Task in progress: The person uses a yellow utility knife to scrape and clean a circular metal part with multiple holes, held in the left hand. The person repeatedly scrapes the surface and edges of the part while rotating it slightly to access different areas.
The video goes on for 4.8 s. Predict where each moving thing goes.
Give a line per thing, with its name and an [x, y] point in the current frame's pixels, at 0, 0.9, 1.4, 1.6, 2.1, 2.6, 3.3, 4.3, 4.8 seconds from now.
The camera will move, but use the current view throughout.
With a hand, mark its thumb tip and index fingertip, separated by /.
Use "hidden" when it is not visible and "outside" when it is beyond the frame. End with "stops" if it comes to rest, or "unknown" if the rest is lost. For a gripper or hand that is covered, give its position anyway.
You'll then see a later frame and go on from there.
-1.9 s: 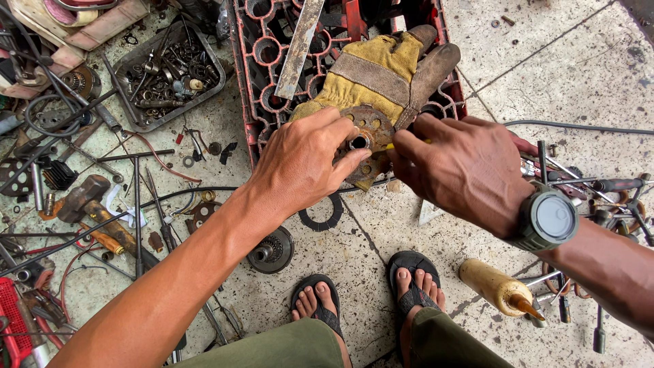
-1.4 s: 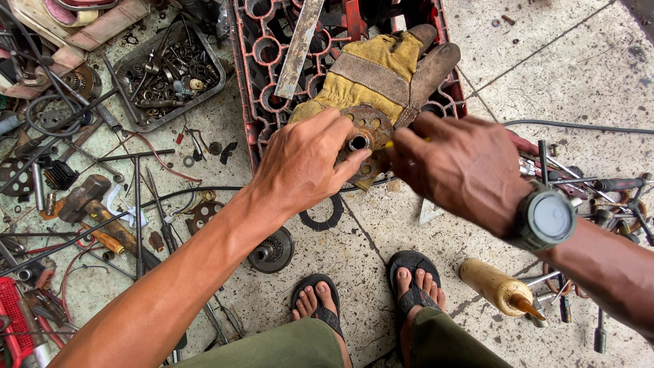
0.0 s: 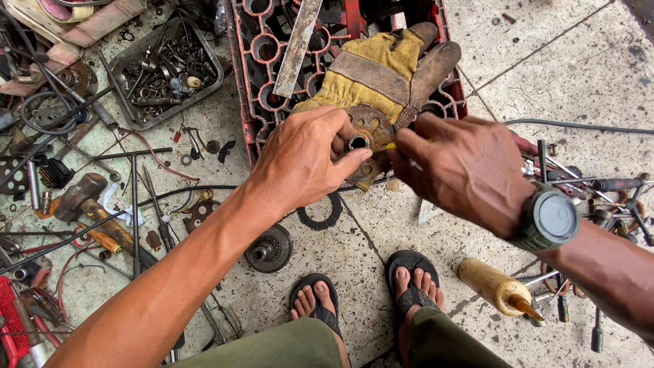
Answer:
yellow utility knife: [399, 145] [401, 134] [401, 137] [401, 136] [415, 142] [416, 148] [421, 146] [426, 144] [428, 142]
right hand: [393, 159]/[420, 154] [398, 142]/[423, 137] [396, 144]/[426, 140] [397, 145]/[421, 137] [406, 150]/[432, 154] [409, 160]/[431, 156] [414, 160]/[436, 155] [415, 160]/[438, 154] [419, 157]/[439, 150]

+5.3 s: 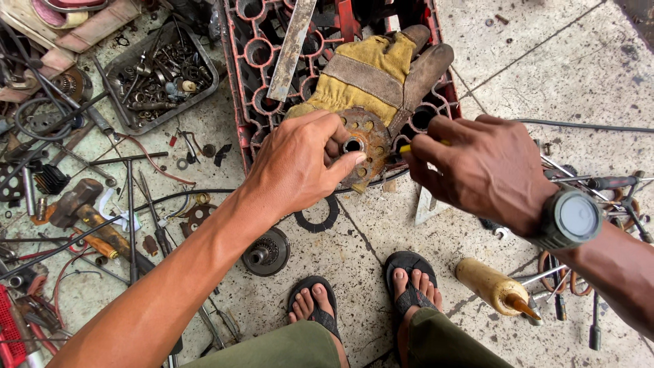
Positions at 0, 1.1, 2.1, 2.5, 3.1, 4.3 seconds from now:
yellow utility knife: [421, 146] [419, 143] [414, 151] [414, 149] [415, 151] [411, 158]
right hand: [412, 160]/[432, 155] [412, 158]/[432, 150] [405, 164]/[426, 159] [406, 161]/[427, 159] [406, 163]/[429, 164] [405, 168]/[422, 171]

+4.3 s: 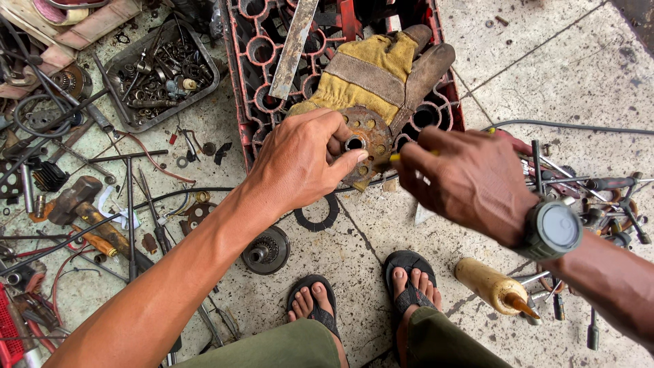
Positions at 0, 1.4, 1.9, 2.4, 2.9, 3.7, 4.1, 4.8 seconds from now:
rusty perforated metal disc: [357, 141] [356, 139] [356, 140] [353, 136] [352, 138] [350, 133] [350, 126] [351, 117]
yellow utility knife: [413, 155] [410, 157] [410, 157] [487, 109] [453, 125] [407, 158] [405, 152] [402, 146]
left hand: [362, 154]/[342, 145] [362, 154]/[342, 144] [362, 153]/[342, 144] [364, 161]/[342, 158] [362, 141]/[331, 143] [361, 138]/[343, 130] [364, 129]/[346, 122] [362, 122]/[346, 115]
right hand: [407, 165]/[424, 169] [400, 175]/[419, 166] [403, 170]/[423, 166] [464, 105]/[485, 103] [447, 137]/[459, 111] [405, 171]/[410, 163] [398, 158]/[411, 165] [396, 151]/[409, 160]

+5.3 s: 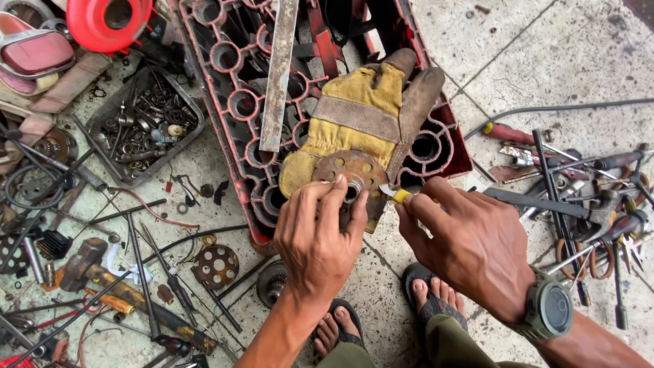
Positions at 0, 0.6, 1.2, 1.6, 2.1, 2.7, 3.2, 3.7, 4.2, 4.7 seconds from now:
rusty perforated metal disc: [350, 185] [352, 187] [352, 189] [353, 189] [353, 189] [352, 188] [353, 191] [371, 214] [375, 220] [366, 200]
yellow utility knife: [407, 198] [408, 193] [409, 198] [409, 192] [409, 191] [408, 194] [411, 172] [494, 205] [489, 212] [429, 176]
left hand: [364, 192]/[345, 183] [366, 194]/[346, 183] [367, 195]/[347, 186] [368, 195]/[348, 184] [368, 195]/[348, 184] [367, 195]/[347, 184] [366, 197]/[347, 184] [384, 228]/[365, 205] [393, 236]/[370, 215] [380, 212]/[361, 189]
right hand: [402, 205]/[416, 213] [403, 198]/[424, 211] [403, 200]/[423, 214] [401, 196]/[424, 209] [401, 197]/[421, 207] [402, 199]/[426, 210] [403, 179]/[424, 187] [473, 209]/[485, 200] [476, 221]/[480, 201] [419, 188]/[416, 176]

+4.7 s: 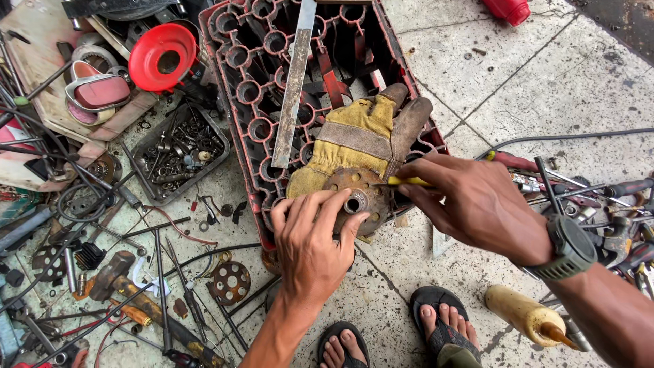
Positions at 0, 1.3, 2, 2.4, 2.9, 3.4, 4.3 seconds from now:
yellow utility knife: [411, 181] [387, 183] [387, 178] hidden hidden hidden hidden
right hand: [401, 190]/[401, 182] [385, 196]/[411, 188] [390, 192]/[414, 187] [388, 194]/[411, 188] [388, 195]/[410, 191] [379, 195]/[401, 187] [379, 196]/[403, 187]

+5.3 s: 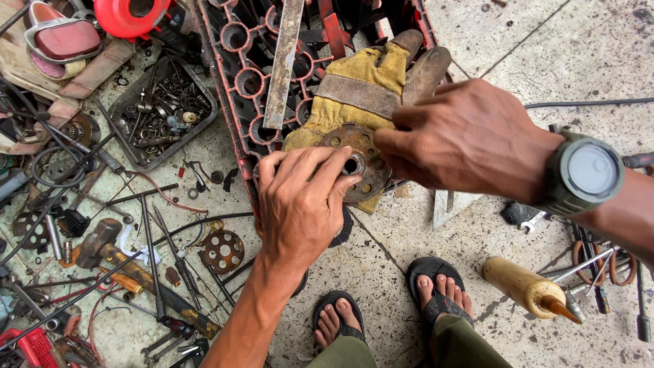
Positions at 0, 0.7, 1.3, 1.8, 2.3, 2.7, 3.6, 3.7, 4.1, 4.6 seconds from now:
right hand: [384, 158]/[417, 147] [385, 162]/[417, 154] [385, 153]/[417, 145] [384, 151]/[417, 145] [386, 159]/[419, 153] [385, 153]/[418, 146] [383, 156]/[414, 146] [384, 170]/[416, 158] [393, 164]/[417, 153] [392, 173]/[409, 157]

